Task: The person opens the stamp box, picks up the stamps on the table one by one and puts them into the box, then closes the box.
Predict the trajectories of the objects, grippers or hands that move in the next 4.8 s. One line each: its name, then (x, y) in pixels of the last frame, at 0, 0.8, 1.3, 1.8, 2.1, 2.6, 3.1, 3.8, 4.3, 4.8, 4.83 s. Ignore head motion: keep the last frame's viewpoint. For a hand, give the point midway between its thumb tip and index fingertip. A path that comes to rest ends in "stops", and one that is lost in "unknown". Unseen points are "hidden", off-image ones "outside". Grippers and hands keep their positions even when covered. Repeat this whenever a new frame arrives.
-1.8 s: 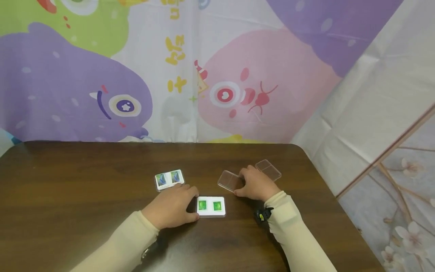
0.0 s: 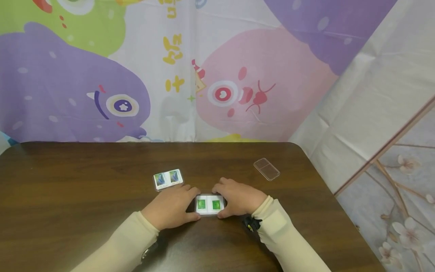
white box with green stamps: (209, 205) (209, 205) (217, 195) (219, 176) (218, 169) stops
clear plastic lid: (209, 204) (209, 204) (217, 194) (219, 175) (218, 168) stops
left hand: (198, 202) (196, 202) (192, 202) (191, 204) (190, 204) (191, 204) (191, 202) (191, 203) (177, 179) (162, 180) (161, 181)
right hand: (214, 201) (212, 203) (220, 194) (221, 175) (219, 169) (220, 165) (239, 166) (263, 172) stops

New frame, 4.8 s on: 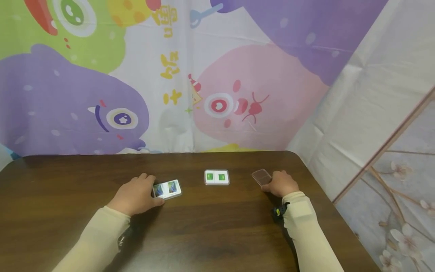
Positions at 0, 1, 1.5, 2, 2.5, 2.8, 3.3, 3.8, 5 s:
white box with blue stamps: (167, 190) (179, 200) (193, 210) (204, 217) stops
clear plastic lid: (264, 179) (259, 182) (250, 192) (245, 194) (239, 194) (236, 193) (230, 196) (224, 193) (207, 214)
left hand: (160, 190) (172, 200) (184, 210) (194, 216) (192, 216) (193, 215) stops
right hand: (263, 182) (258, 185) (252, 195) (248, 196) (242, 195) (239, 195) (233, 197) (226, 194) (211, 210)

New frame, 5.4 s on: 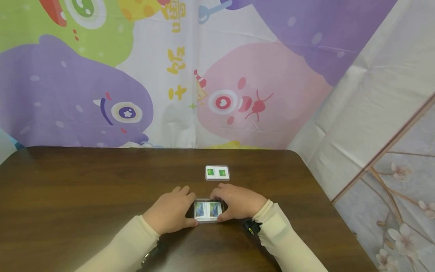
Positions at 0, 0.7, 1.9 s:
right hand: (213, 207) (212, 207) (230, 193)

